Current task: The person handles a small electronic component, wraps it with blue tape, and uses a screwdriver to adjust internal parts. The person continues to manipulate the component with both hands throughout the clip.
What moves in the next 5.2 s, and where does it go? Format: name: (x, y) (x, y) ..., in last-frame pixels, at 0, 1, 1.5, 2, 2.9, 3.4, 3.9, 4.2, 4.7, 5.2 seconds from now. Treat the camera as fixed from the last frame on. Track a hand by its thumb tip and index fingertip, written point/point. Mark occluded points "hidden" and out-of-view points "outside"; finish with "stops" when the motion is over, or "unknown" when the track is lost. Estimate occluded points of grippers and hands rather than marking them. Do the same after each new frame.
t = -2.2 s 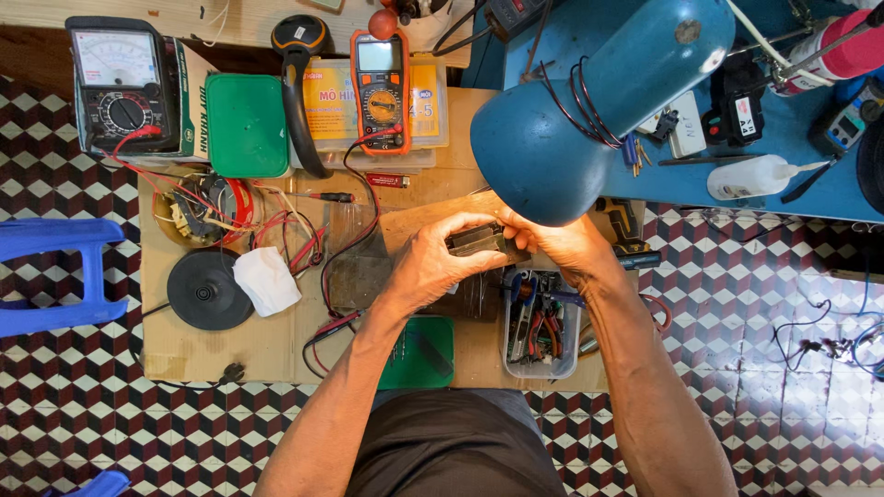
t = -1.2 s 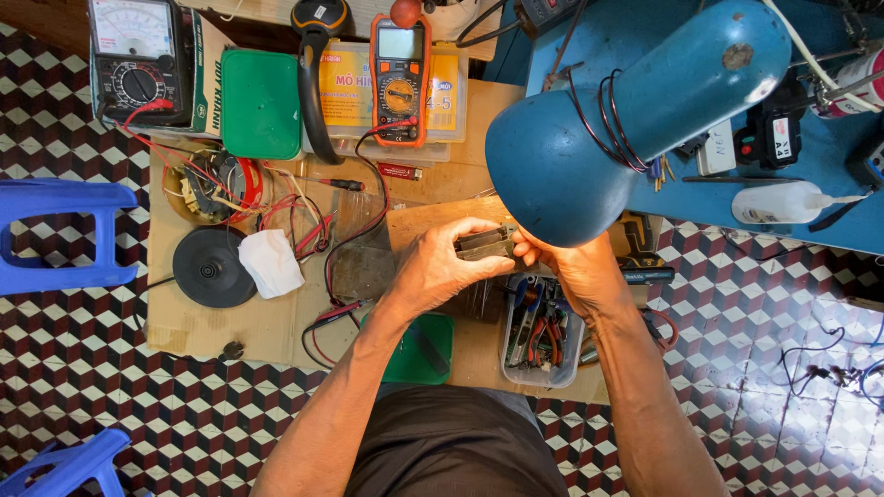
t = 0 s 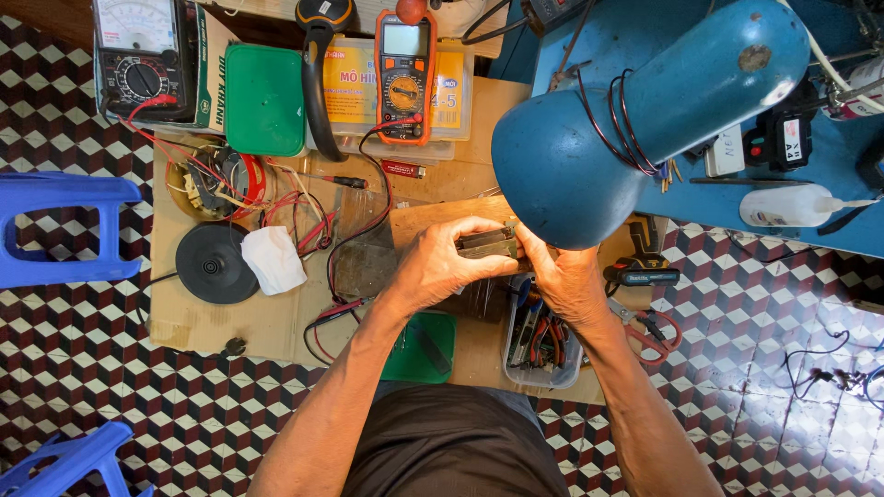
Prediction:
right hand: (522, 230)/(522, 223) (524, 231)/(523, 214) (525, 239)/(520, 245) (543, 221)/(529, 244) (526, 236)/(527, 243) (531, 223)/(531, 231) (535, 229)/(529, 219) (530, 224)/(530, 233) (544, 219)/(537, 224) (528, 230)/(527, 214)

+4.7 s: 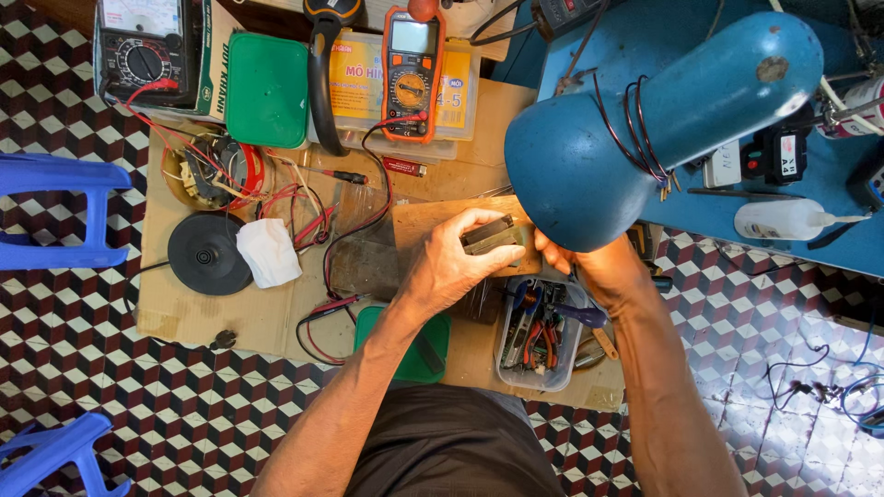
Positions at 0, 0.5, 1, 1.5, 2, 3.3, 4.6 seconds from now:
right hand: (544, 216)/(536, 221) (528, 227)/(528, 210) (538, 224)/(538, 213) (527, 226)/(526, 211) (540, 226)/(536, 217) (536, 226)/(534, 215) (565, 218)/(552, 195)

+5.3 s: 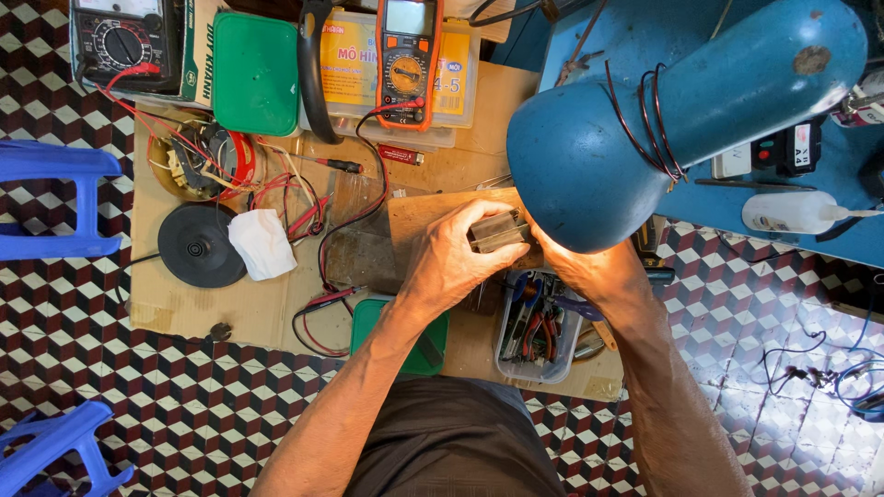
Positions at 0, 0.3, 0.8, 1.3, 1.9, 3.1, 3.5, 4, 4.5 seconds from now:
left hand: (524, 251)/(509, 212) (521, 249)/(505, 210) (519, 248)/(506, 211) (515, 248)/(505, 208) (510, 254)/(515, 213) (510, 252)/(511, 209) (505, 254)/(508, 215) (500, 250)/(507, 215) (499, 248)/(505, 212)
right hand: (570, 212)/(553, 192) (534, 230)/(528, 216) (521, 222)/(522, 218) (525, 221)/(527, 210) (554, 214)/(542, 203) (532, 222)/(531, 213) (540, 214)/(528, 206) (548, 216)/(546, 203) (537, 216)/(531, 203)

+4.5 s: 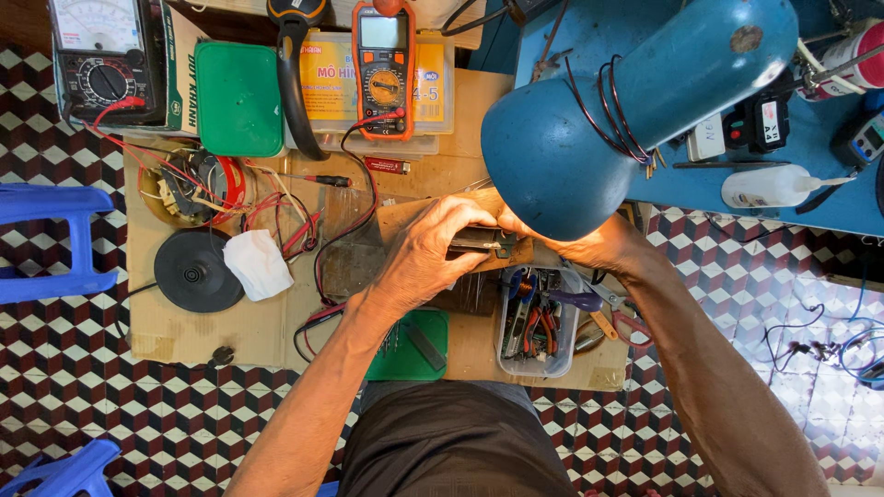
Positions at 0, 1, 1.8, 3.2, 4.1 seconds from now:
left hand: (485, 256)/(488, 221) (493, 254)/(485, 210) (476, 218)/(486, 209) (482, 216)/(482, 217) (471, 214)/(480, 215)
right hand: (519, 222)/(513, 210) (525, 206)/(516, 196) (502, 227)/(500, 219) (490, 232)/(497, 230) (498, 228)/(482, 228)

